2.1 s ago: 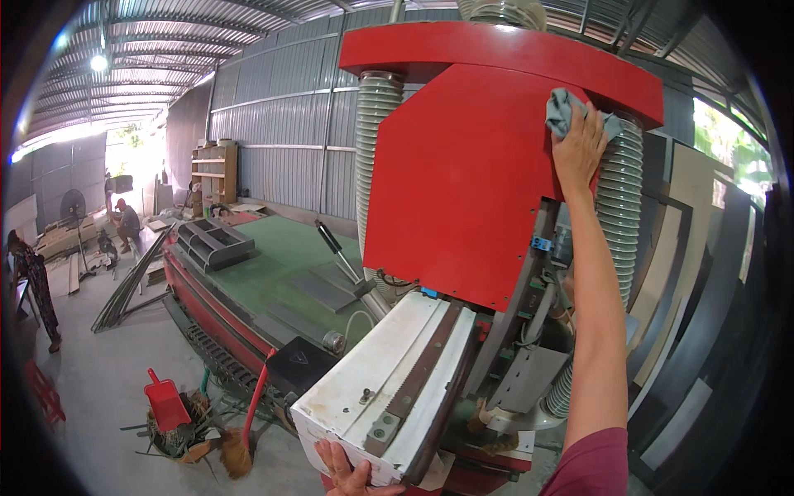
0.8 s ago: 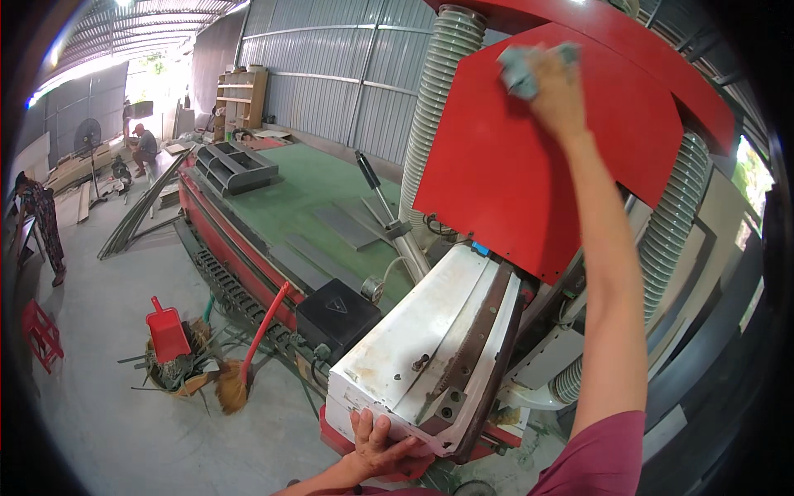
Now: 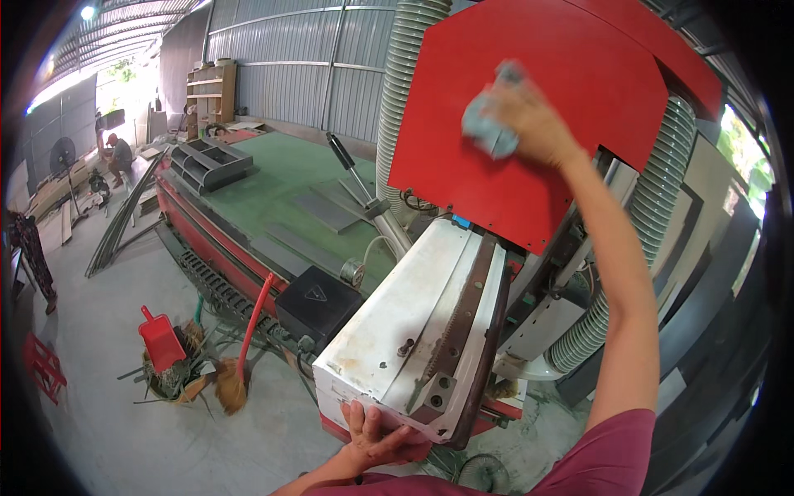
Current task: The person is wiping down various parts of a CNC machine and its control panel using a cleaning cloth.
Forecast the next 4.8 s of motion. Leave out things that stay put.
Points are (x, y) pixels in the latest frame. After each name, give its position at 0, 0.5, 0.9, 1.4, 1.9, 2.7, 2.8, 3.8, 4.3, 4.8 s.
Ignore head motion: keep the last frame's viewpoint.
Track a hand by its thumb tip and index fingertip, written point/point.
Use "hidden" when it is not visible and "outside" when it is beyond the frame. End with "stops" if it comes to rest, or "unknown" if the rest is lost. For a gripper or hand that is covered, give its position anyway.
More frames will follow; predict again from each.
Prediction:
grey-blue cleaning cloth: (491, 119) (558, 75) (517, 198) (611, 72) (531, 233) (586, 15) (615, 5) (650, 29) (668, 43) (623, 39)
right hand: (509, 129)/(491, 108) (552, 97)/(555, 61) (534, 201)/(513, 187) (603, 84)/(615, 54) (544, 244)/(522, 230) (591, 31)/(600, 6) (620, 22)/outside unknown

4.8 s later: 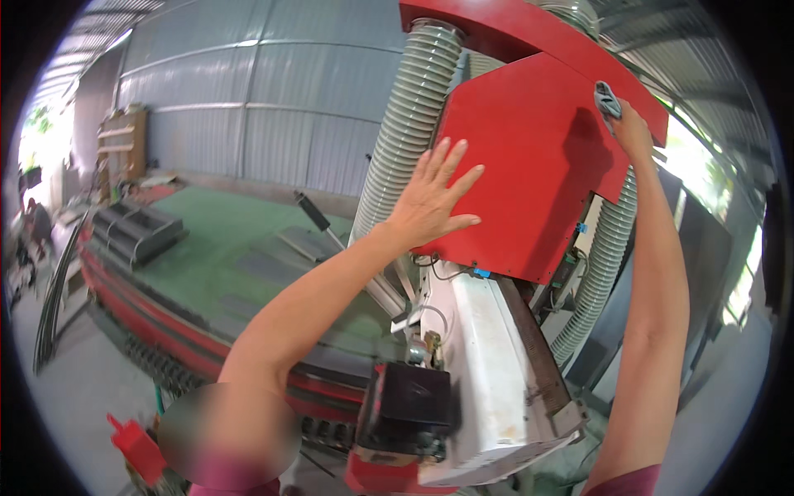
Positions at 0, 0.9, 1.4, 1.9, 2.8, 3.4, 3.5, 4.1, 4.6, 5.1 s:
grey-blue cleaning cloth: (607, 102) (645, 96) outside (536, 12) (579, 64) (541, 80) (570, 67) (528, 167) (566, 94) (572, 100)
left hand: (475, 219)/(480, 164) (496, 197)/(509, 165) (495, 192)/(506, 164) (500, 178)/(514, 157) (494, 190)/(504, 169) (483, 194)/(495, 174) (485, 194)/(497, 175) (484, 189)/(498, 161) (501, 191)/(511, 153) (518, 195)/(526, 158)
right hand: (610, 112)/(615, 97) (635, 85)/(645, 98) outside (413, 1)/outside (567, 76)/(583, 59) (537, 98)/(540, 68) (562, 77)/(577, 57) (527, 198)/(526, 152) (555, 106)/(565, 78) (568, 116)/(571, 84)

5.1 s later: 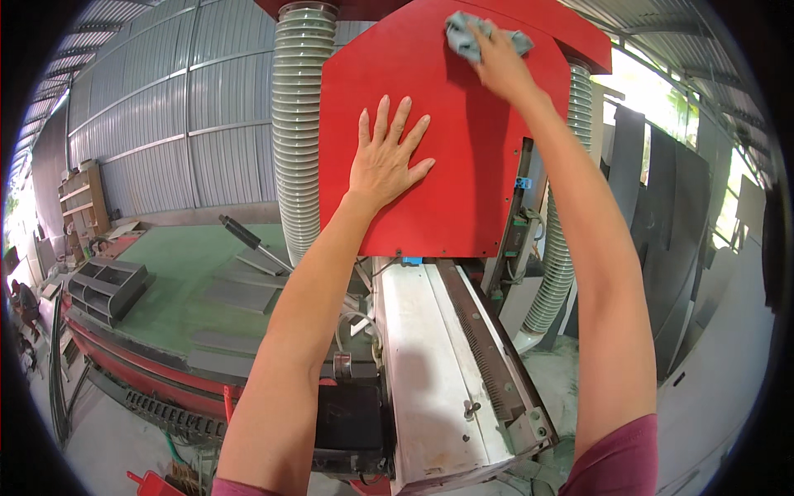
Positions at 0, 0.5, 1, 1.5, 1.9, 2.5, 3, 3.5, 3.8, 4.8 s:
grey-blue cleaning cloth: (474, 37) (490, 62) (519, 89) (515, 59) (549, 72) (489, 130) (479, 237) (464, 109) (449, 226) (408, 183)
right hand: (474, 57)/(468, 19) (510, 79)/(483, 46) (515, 110)/(515, 74) (511, 76)/(516, 42) (542, 86)/(557, 62) (487, 154)/(488, 115) (498, 245)/(465, 235) (471, 127)/(459, 93) (460, 238)/(434, 231) (423, 213)/(395, 192)

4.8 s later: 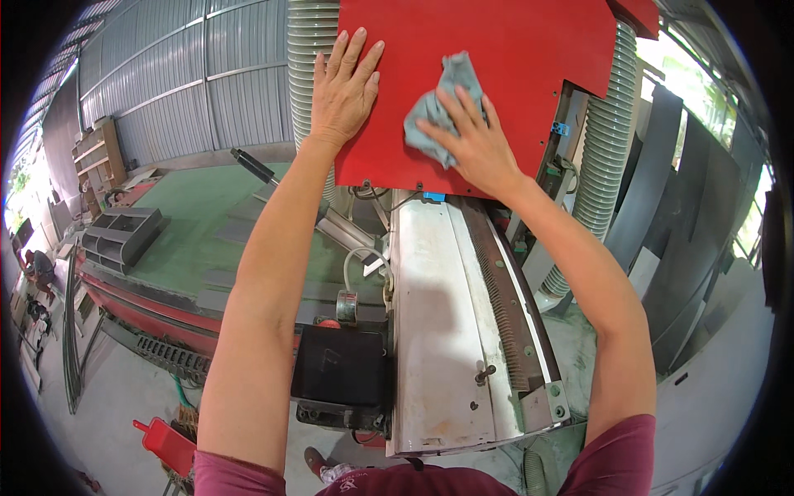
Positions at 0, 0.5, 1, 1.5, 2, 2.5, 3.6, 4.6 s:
grey-blue cleaning cloth: (439, 114) (479, 41) (388, 132) (427, 2) (380, 75) (360, 70) (368, 116) (375, 13)
left hand: (376, 73)/(382, 42) (357, 71)/(346, 38) (352, 68)/(337, 39) (356, 71)/(342, 40) (290, 179)/(278, 143) (230, 381)/(233, 377) (220, 353)/(226, 351) (369, 88)/(330, 45)
right hand: (454, 148)/(424, 122) (472, 76)/(462, 33) (401, 182)/(382, 161) (432, 29)/outside (413, 105)/(367, 92) (384, 99)/(340, 77) (357, 161)/(364, 151) (374, 35)/(364, 0)

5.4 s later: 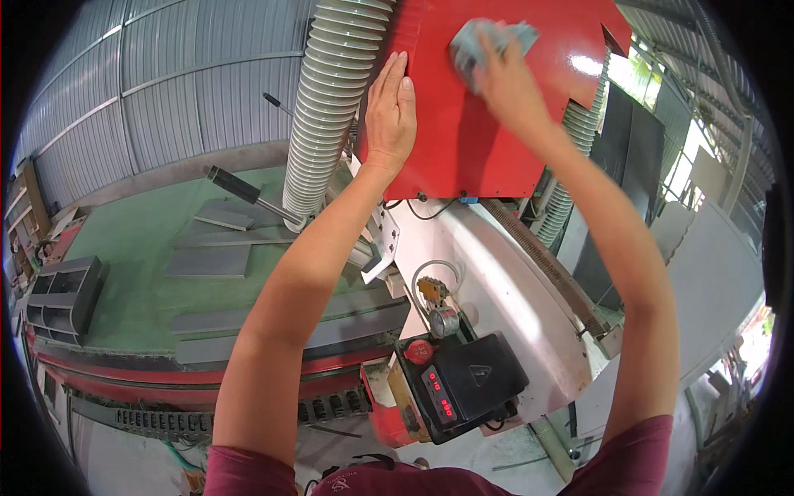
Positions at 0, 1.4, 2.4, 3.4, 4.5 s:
grey-blue cleaning cloth: (484, 48) (475, 127) (519, 13) (562, 32) (545, 32)
left hand: (406, 80)/(403, 54) (415, 84)/(401, 55) (464, 98)/(486, 62) (473, 97)/(481, 61) (459, 99)/(471, 62)
right hand: (482, 73)/(475, 41) (484, 155)/(456, 129) (520, 19)/(517, 7) (563, 23)/outside (547, 47)/(541, 21)

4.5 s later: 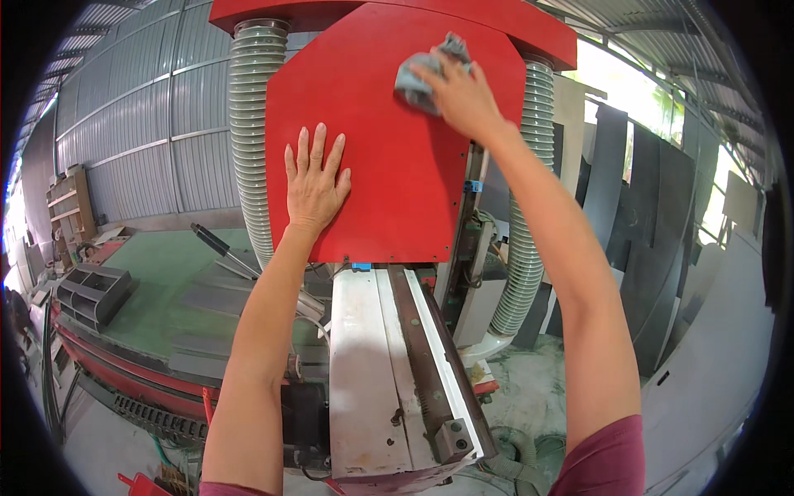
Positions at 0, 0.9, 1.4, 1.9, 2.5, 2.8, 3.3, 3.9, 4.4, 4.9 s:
grey-blue cleaning cloth: (427, 77) (515, 117) hidden hidden (545, 113) (504, 32) outside (580, 46) (487, 58) (475, 81)
left hand: (343, 170)/(340, 135) (352, 168)/(350, 133) (353, 163)/(348, 128) (358, 156)/(355, 121) (429, 101)/(410, 68) (422, 105)/(406, 71) (401, 125)/(394, 84) (406, 121)/(399, 82) (491, 115)/(518, 69) (435, 84)/(498, 71)
right hand: (437, 92)/(416, 67) (512, 125)/(516, 97) unknown

